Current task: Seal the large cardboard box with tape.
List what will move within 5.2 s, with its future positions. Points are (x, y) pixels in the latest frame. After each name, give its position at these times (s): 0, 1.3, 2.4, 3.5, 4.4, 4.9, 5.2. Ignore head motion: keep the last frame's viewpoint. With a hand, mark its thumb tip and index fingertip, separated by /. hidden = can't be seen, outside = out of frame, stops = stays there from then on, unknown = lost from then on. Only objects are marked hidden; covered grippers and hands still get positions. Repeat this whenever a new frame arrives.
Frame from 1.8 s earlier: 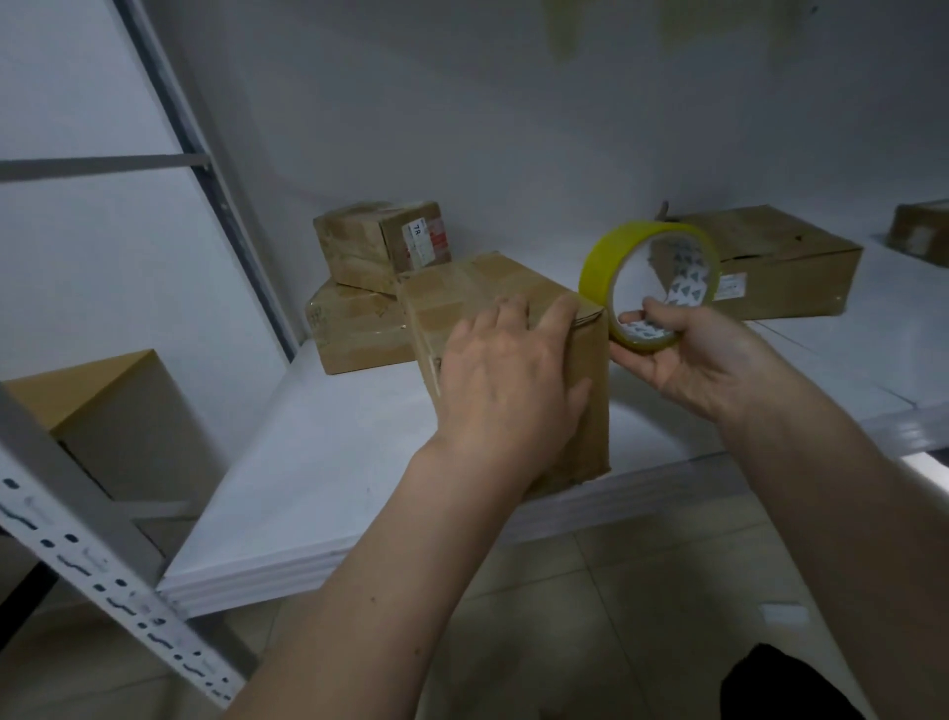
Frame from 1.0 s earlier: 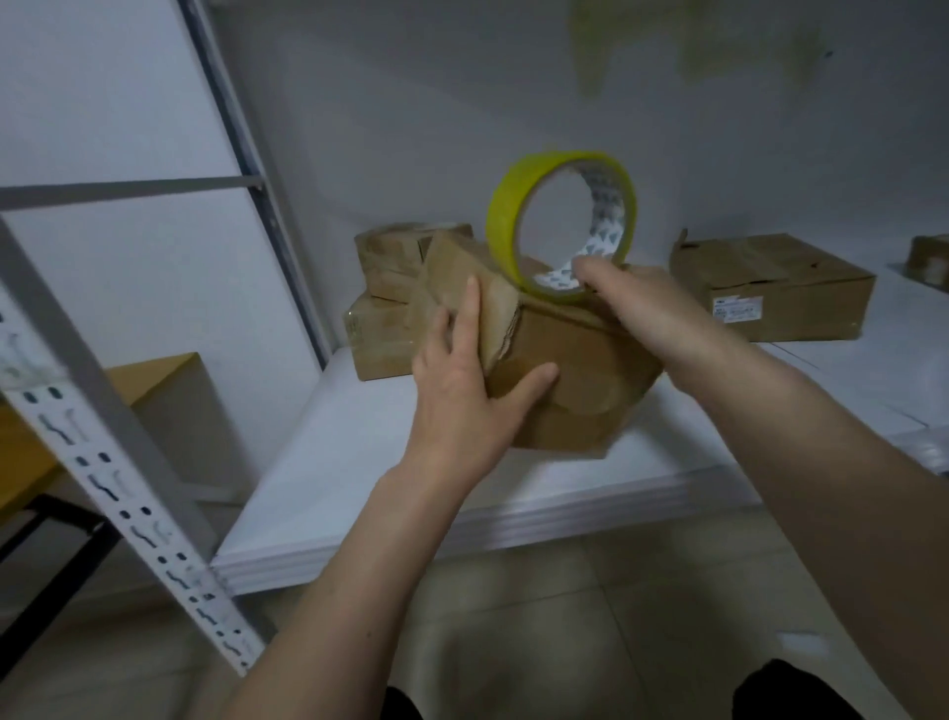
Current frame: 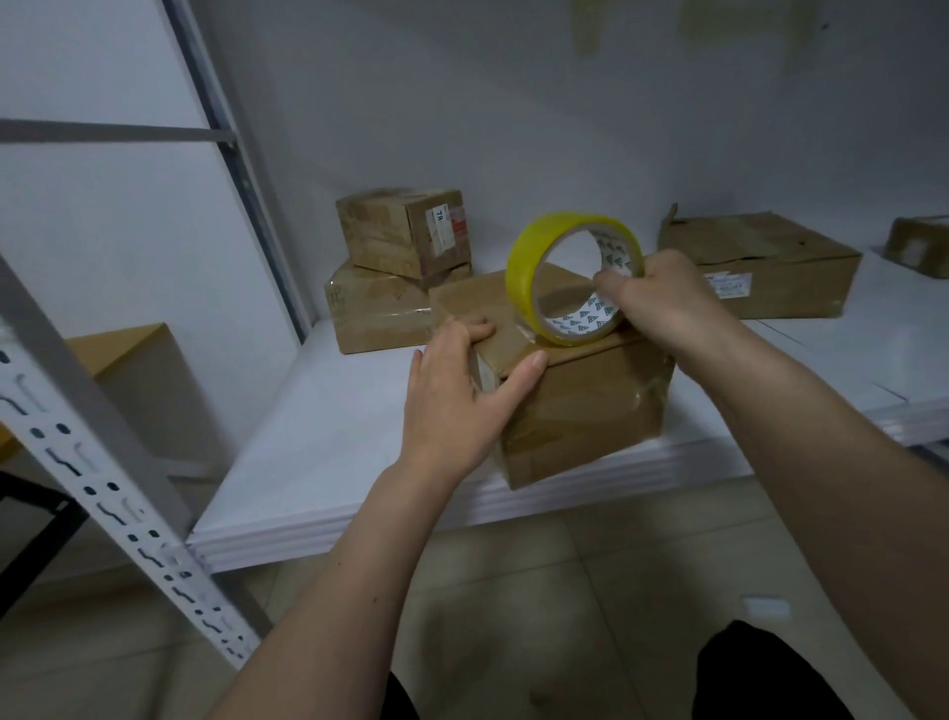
large cardboard box: (552, 379) (562, 371) (569, 367) (506, 372) (515, 381) (544, 378) (544, 378)
yellow tape roll: (574, 279) (646, 264) (637, 261) (600, 237) stops
black-handled scissors: (731, 359) (731, 359) (731, 359) (731, 359) (723, 355) (738, 381) (716, 333)
left hand: (542, 351)/(498, 329) (530, 354)/(526, 303) (549, 357)/(562, 326) (668, 358)/(645, 276) (660, 344)/(647, 318) (608, 290)/(556, 242) (651, 313)/(629, 265)
right hand: (589, 279)/(605, 313) (650, 263)/(649, 284) (644, 247)/(646, 262) (570, 256)/(568, 252) (720, 370)/(736, 369) (733, 399)/(760, 386) (724, 370)/(711, 357)

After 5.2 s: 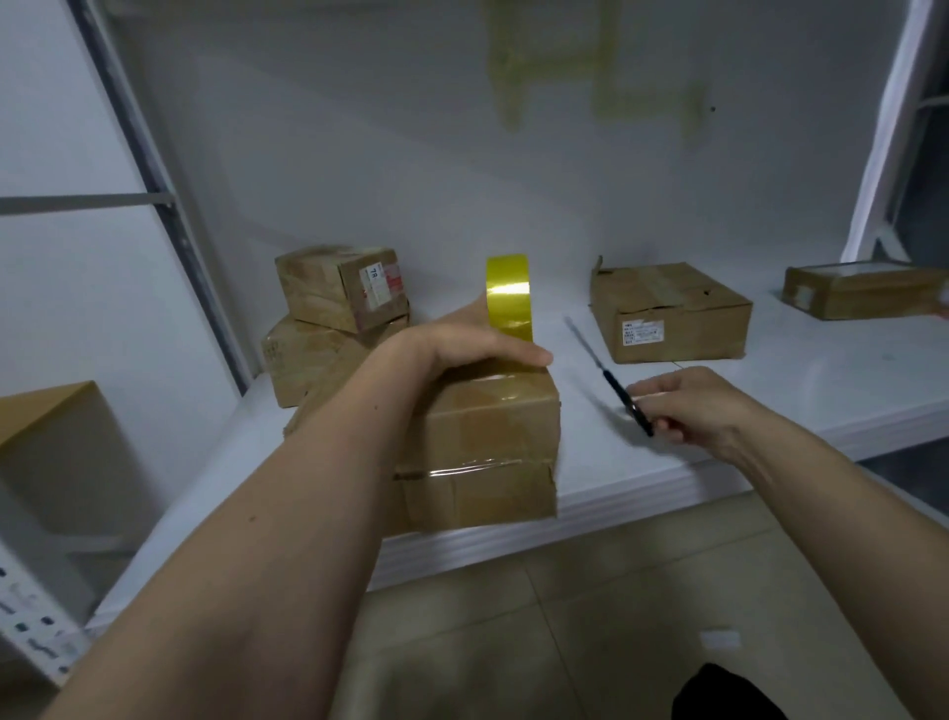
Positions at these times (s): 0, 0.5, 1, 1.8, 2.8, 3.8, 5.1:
yellow tape roll: (509, 298) (517, 293) (491, 292) (497, 284) (500, 277) (439, 246) (289, 324)
black-handled scissors: (614, 383) (567, 355) (599, 374) (572, 355) (554, 350) (589, 343) (575, 446)
left hand: (554, 367)/(540, 321) (546, 353)/(526, 288) (531, 329)/(529, 290) (538, 325)/(518, 282) (545, 314)/(496, 261) (490, 264)/(437, 239) (345, 323)/(306, 303)
right hand: (633, 413)/(623, 401) (554, 391)/(538, 360) (600, 408)/(576, 370) (577, 395)/(559, 370) (548, 390)/(537, 354) (585, 377)/(630, 364) (429, 350)/(453, 323)

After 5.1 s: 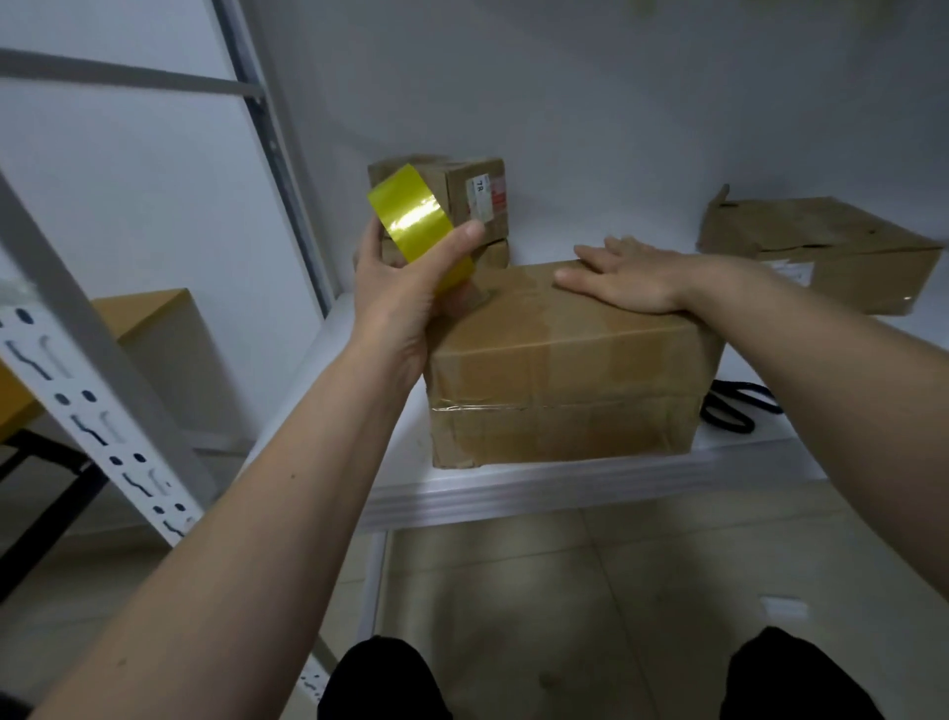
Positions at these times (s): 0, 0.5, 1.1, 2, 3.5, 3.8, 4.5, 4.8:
large cardboard box: (571, 364) (577, 354) (555, 283) (535, 349) (559, 374) (533, 376) (543, 384) (544, 383)
yellow tape roll: (420, 227) (361, 292) (354, 292) (312, 312) (287, 276) (326, 282) (346, 306) (347, 308)
left hand: (484, 231)/(429, 208) (351, 235)/(380, 267) (317, 249)/(390, 256) (281, 282)/(342, 282) (264, 237)/(333, 233) (306, 242)/(365, 244) (326, 262)/(383, 263) (329, 267)/(381, 267)
right hand: (555, 275)/(572, 248) (583, 225)/(598, 263) (653, 278)/(675, 315) (640, 256)/(678, 232) (481, 330)/(507, 324) (541, 402)/(477, 349) (441, 362)/(472, 400) (456, 359)/(481, 389)

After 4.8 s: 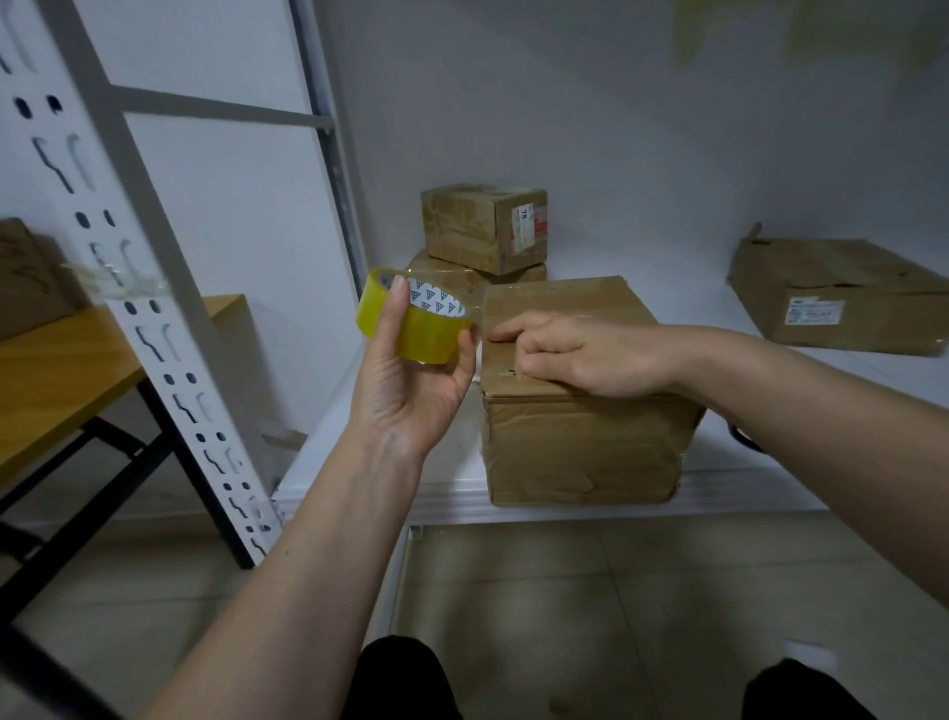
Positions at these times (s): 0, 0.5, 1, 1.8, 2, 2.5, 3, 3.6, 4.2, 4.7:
yellow tape roll: (415, 316) (436, 293) (533, 223) (577, 285) (559, 299) (550, 310) (549, 319) (548, 308) (556, 319) (559, 307)
left hand: (414, 279)/(441, 282) (448, 282)/(484, 270) (515, 339)/(535, 308) (469, 358)/(469, 362) (460, 365)/(463, 368) (451, 371)/(453, 385) (469, 392)/(449, 378) (509, 386)/(489, 348) (516, 384)/(510, 376) (541, 377)/(522, 340)
right hand: (509, 366)/(532, 394) (497, 321)/(495, 270) (569, 198)/(545, 147) (578, 242)/(572, 235) (558, 261)/(546, 254) (537, 265)/(531, 268) (535, 276)/(530, 276) (541, 293)/(546, 293) (557, 307)/(554, 309) (579, 288)/(578, 291)

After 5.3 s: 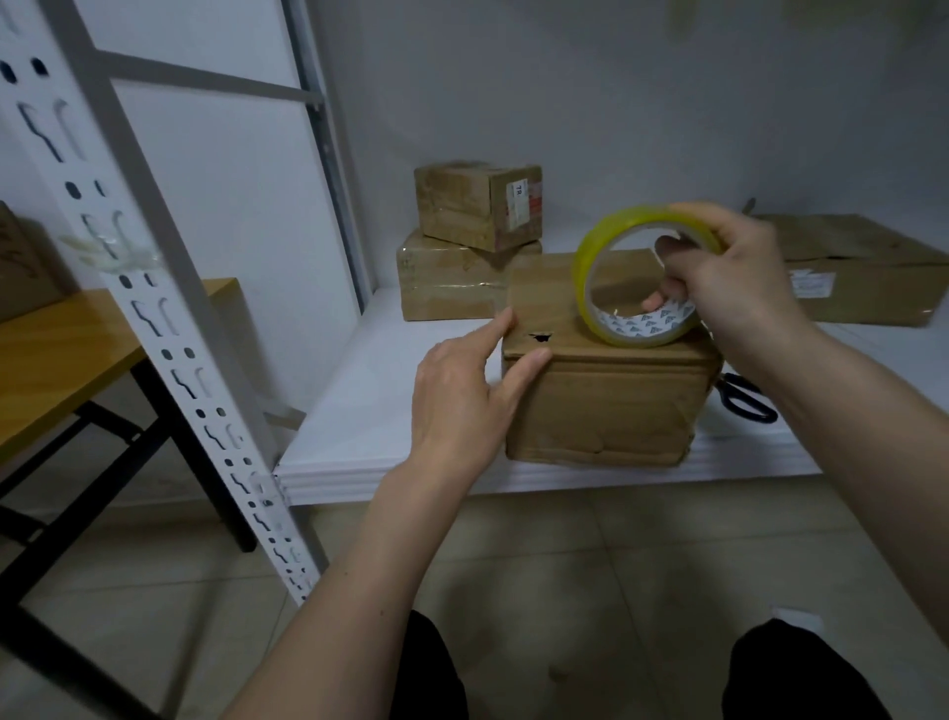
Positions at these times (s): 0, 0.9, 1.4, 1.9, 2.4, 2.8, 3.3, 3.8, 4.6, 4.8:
large cardboard box: (608, 361) (605, 362) (606, 361) (610, 360) (605, 360) (612, 357) (612, 356) (610, 356) (585, 347) (625, 326)
yellow tape roll: (648, 276) (631, 277) (624, 278) (632, 280) (610, 283) (646, 274) (748, 282) (773, 354) (739, 305) (683, 182)
left hand: (546, 349)/(512, 308) (569, 356)/(557, 335) (619, 389)/(576, 353) (629, 407)/(582, 347) (595, 391)/(552, 325) (616, 390)/(571, 302) (602, 385)/(571, 300) (616, 387)/(565, 332) (635, 340)/(565, 280) (624, 312)/(553, 278)
right hand: (661, 241)/(643, 217) (641, 244)/(638, 261) (625, 260)/(631, 259) (643, 261)/(635, 270) (619, 288)/(624, 286) (672, 273)/(657, 281) (762, 279)/(751, 271) (786, 348)/(773, 342) (691, 325)/(681, 331) (699, 213)/(681, 240)

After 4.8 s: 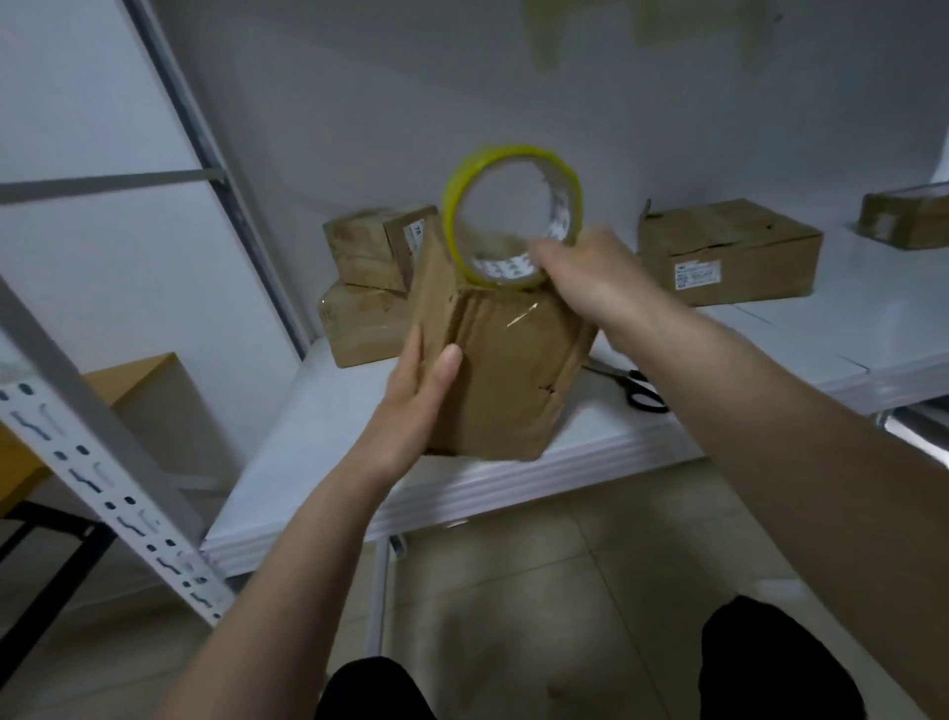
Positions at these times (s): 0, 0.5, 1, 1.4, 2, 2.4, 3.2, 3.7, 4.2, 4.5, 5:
large cardboard box: (501, 349) (501, 368) (507, 368) (508, 365) (505, 364) (506, 366) (505, 364) (480, 368) (470, 384) (466, 390) (476, 398)
yellow tape roll: (512, 217) (463, 254) (533, 237) (561, 233) (555, 234) (611, 242) (621, 290) (520, 229) (531, 295) (555, 273) (553, 265)
left hand: (470, 344)/(429, 315) (473, 330)/(453, 302) (478, 327)/(450, 304) (486, 332)/(449, 296) (549, 317)/(507, 276) (548, 321)/(477, 262) (544, 317)/(499, 308) (596, 417)/(470, 357) (531, 358)/(501, 338) (573, 350)/(499, 380) (579, 323)/(536, 237)
right hand: (531, 241)/(524, 267) (494, 237)/(522, 268) (534, 267)/(542, 276) (574, 249)/(572, 258) (573, 248)/(571, 264) (603, 265)/(601, 252) (598, 318)/(591, 322) (516, 252)/(533, 280) (530, 308)/(523, 303) (547, 275)/(531, 261) (546, 260)/(532, 229)

